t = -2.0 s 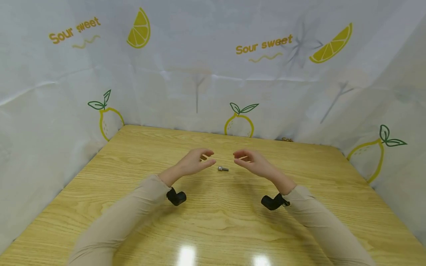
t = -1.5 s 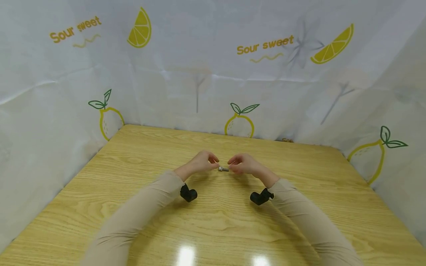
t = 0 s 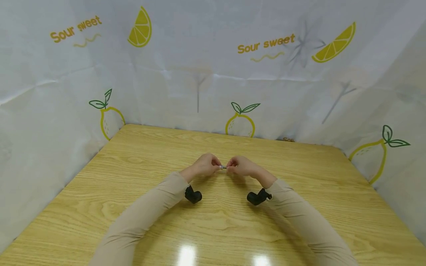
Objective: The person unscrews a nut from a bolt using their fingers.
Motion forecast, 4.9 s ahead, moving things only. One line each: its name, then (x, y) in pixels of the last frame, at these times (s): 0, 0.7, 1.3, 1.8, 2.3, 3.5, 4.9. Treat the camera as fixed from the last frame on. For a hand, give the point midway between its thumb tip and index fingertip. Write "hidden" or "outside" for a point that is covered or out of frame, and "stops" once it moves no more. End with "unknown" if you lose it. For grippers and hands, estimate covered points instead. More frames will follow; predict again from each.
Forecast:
silver metal bolt: (224, 168) (226, 162) (224, 159) (225, 160) (227, 160) (223, 160) (222, 160)
small silver hex nut: (222, 168) (225, 162) stops
left hand: (226, 169) (229, 162) stops
right hand: (232, 170) (235, 164) (232, 160) (229, 162) (230, 162) (228, 160) (228, 159)

